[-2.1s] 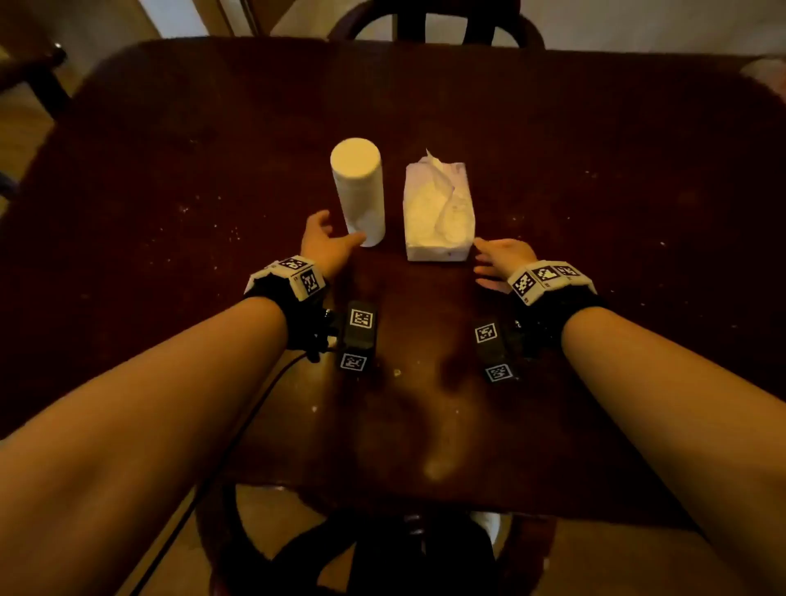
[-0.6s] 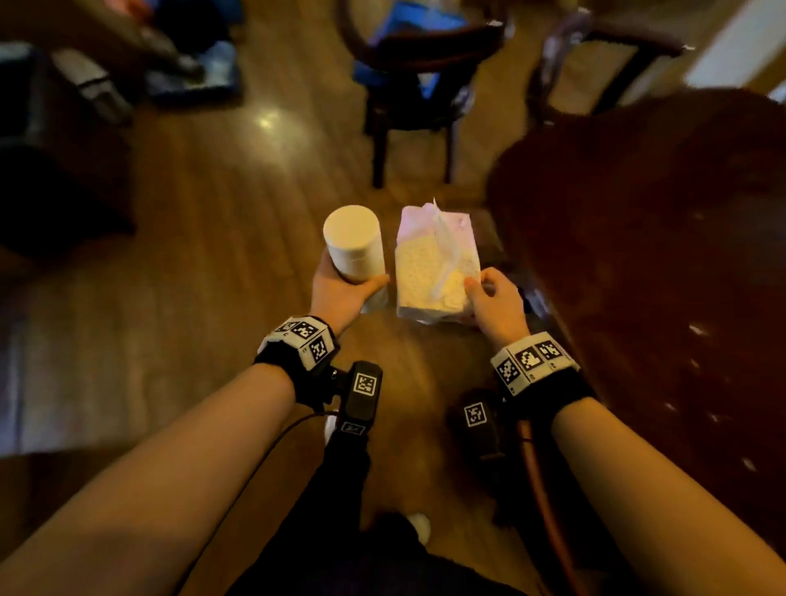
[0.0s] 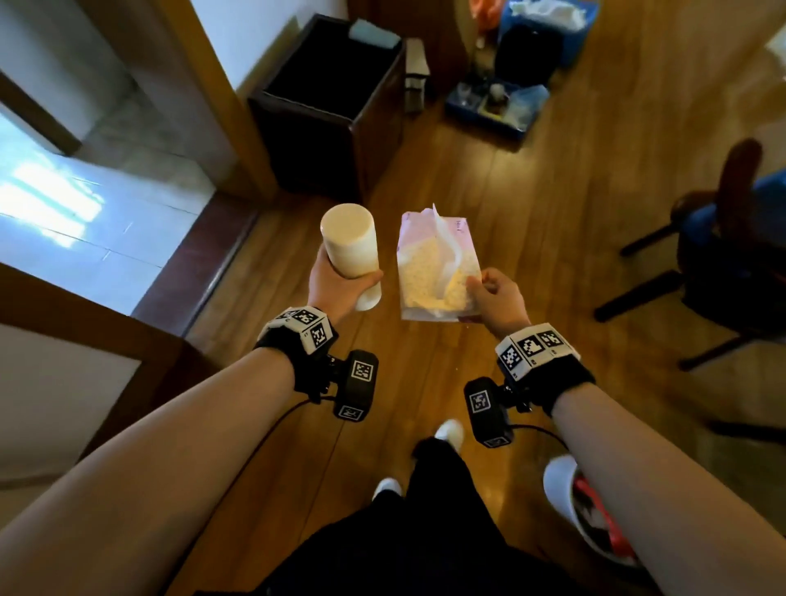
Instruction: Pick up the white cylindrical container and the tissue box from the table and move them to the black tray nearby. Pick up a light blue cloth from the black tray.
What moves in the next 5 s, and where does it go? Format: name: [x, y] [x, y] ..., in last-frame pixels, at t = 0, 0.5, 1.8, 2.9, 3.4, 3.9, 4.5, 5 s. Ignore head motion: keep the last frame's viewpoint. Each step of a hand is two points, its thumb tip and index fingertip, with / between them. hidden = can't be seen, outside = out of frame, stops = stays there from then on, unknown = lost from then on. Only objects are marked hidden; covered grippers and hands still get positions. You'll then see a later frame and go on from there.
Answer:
white cylindrical container: [352, 252] [323, 95] [308, 43] [316, 39] [316, 39] [316, 39] [316, 39] hidden
pink and white tissue pack: [437, 265] [395, 86] [332, 20] [333, 31] [333, 31] [333, 31] [333, 31] hidden
light blue cloth: [373, 34] [373, 34] [373, 34] [373, 34] [372, 36] outside [361, 36] [458, 167]
left hand: [383, 273]/[344, 240] [348, 101]/[312, 94] [322, 42]/[298, 50] [368, 48]/[371, 47] [377, 38]/[381, 46] outside [356, 3]/[354, 24] [460, 137]/[459, 171]
right hand: [469, 277]/[467, 286] [417, 85]/[419, 89] [343, 23]/[349, 16] unknown

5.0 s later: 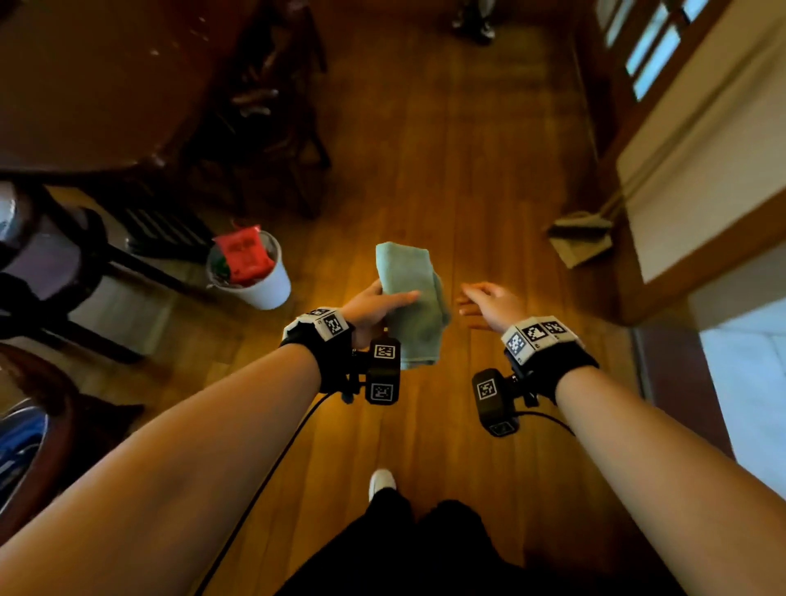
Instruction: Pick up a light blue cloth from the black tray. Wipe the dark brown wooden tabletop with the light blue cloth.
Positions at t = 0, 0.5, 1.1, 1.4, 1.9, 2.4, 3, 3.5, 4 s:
light blue cloth: [411, 302] [370, 105] outside outside outside outside outside outside outside
left hand: [419, 295]/[410, 284] [374, 105]/[368, 101] outside outside outside outside outside outside outside
right hand: [461, 283]/[458, 292] [380, 103]/[380, 110] outside outside outside outside outside outside outside

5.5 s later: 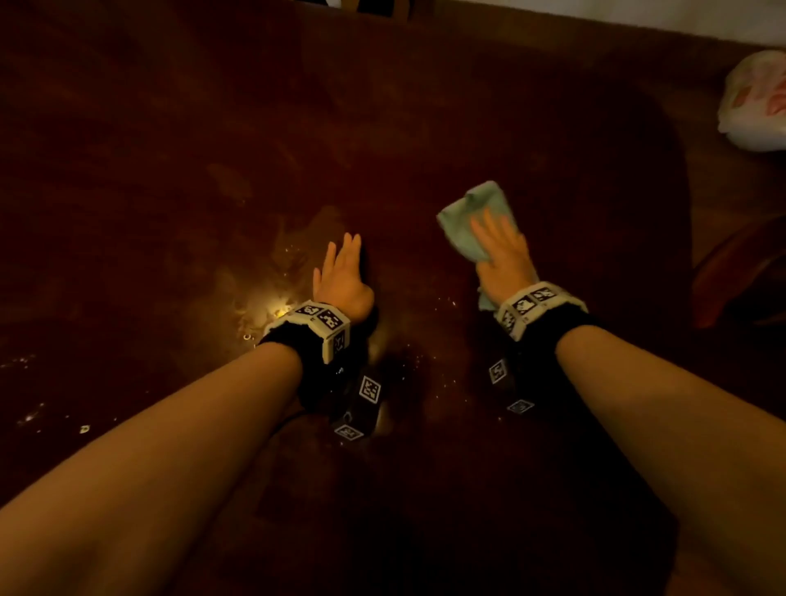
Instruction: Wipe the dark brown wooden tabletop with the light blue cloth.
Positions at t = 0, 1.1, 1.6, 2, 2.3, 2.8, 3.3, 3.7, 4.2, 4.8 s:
light blue cloth: [479, 227] [615, 227] [509, 166] [585, 86] [442, 68] [476, 144] [567, 356] [390, 378] [601, 447] [558, 508]
left hand: [355, 290]/[356, 234] [444, 231]/[407, 187] [446, 231]/[414, 176] [437, 200]/[399, 139] [429, 196]/[391, 139] [375, 229]/[360, 178] [368, 315]/[386, 270] [313, 381]/[323, 334] [357, 491]/[308, 416] [394, 529]/[371, 449]
right hand: [486, 265]/[473, 218] [603, 244]/[614, 214] [522, 181]/[506, 158] [549, 114]/[577, 82] [448, 87]/[439, 63] [478, 167]/[467, 135] [563, 387]/[561, 339] [396, 415]/[378, 368] [596, 479]/[606, 434] [554, 546]/[564, 492]

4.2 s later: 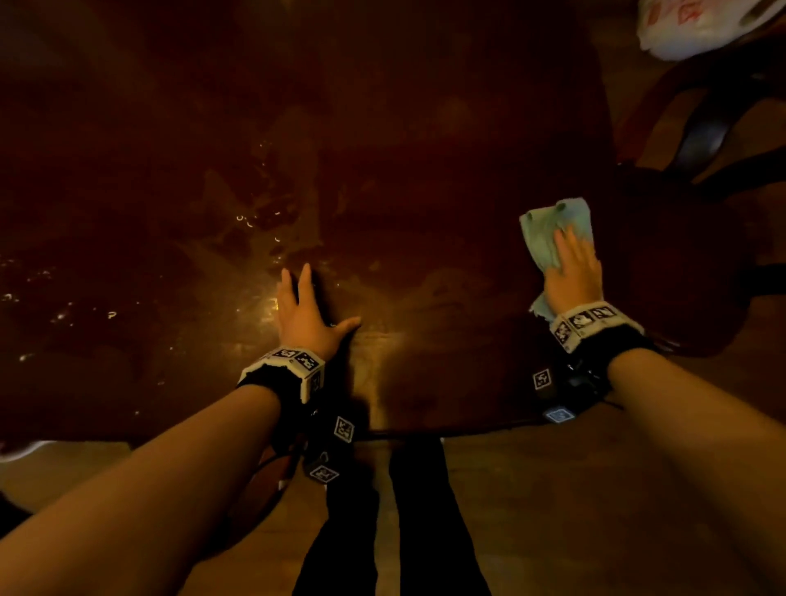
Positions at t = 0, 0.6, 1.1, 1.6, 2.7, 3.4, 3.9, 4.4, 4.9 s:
light blue cloth: [555, 243] [528, 294] [592, 188] [522, 333] [331, 238] [368, 116] [210, 176] [250, 181] [274, 211]
left hand: [358, 316]/[304, 264] [394, 331]/[362, 272] [442, 310]/[412, 253] [372, 336]/[346, 283] [169, 247]/[169, 213] [154, 205]/[152, 179] [134, 205]/[123, 174] [116, 218]/[107, 187] [130, 239]/[141, 213]
right hand: [556, 268]/[558, 234] [531, 324]/[530, 281] [583, 213]/[593, 184] [518, 364]/[521, 319] [320, 261]/[331, 222] [359, 132]/[371, 110] [237, 177]/[217, 153] [255, 203]/[247, 176] [286, 224]/[283, 195]

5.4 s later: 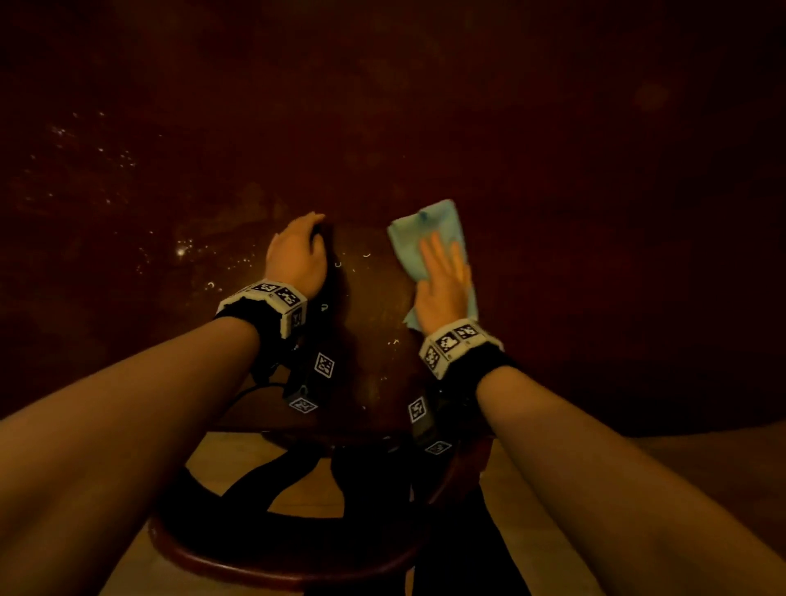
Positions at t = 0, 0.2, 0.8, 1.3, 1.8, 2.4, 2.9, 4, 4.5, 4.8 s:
light blue cloth: [430, 252] [409, 234] [529, 46] outside outside [371, 87] [326, 252] [347, 308] [378, 314] [551, 372]
left hand: [316, 232]/[318, 210] [310, 220]/[312, 199] [398, 105]/[365, 69] [393, 55]/[340, 18] [384, 63]/[330, 21] [289, 125]/[270, 95] [226, 254]/[229, 223] [185, 312]/[189, 273] [237, 308]/[270, 273] [323, 347]/[354, 296]
right hand: [429, 278]/[422, 240] [430, 240]/[411, 217] [520, 63]/[528, 38] outside [465, 4]/outside [389, 102]/[358, 80] [334, 274]/[317, 241] [341, 338]/[352, 294] [391, 343]/[400, 304] [557, 406]/[581, 368]

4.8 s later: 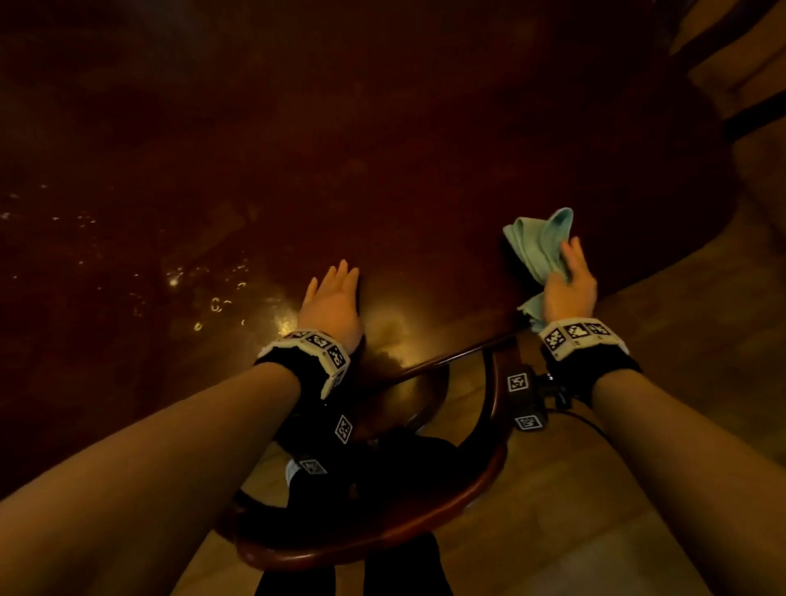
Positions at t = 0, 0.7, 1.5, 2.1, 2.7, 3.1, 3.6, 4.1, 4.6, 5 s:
light blue cloth: [542, 254] [380, 318] [191, 260] [219, 58] [120, 27] outside outside outside [21, 39] outside
left hand: [345, 311]/[354, 258] [179, 319]/[189, 274] outside [45, 133]/[44, 102] [100, 99]/[56, 52] [77, 81]/[38, 38] [45, 74]/[15, 38] outside outside outside
right hand: [558, 277]/[563, 241] [382, 343]/[385, 305] [200, 269]/[209, 244] [222, 70]/[236, 51] [119, 48]/[117, 23] [197, 9]/outside [57, 2]/outside outside [32, 50]/[31, 39] outside

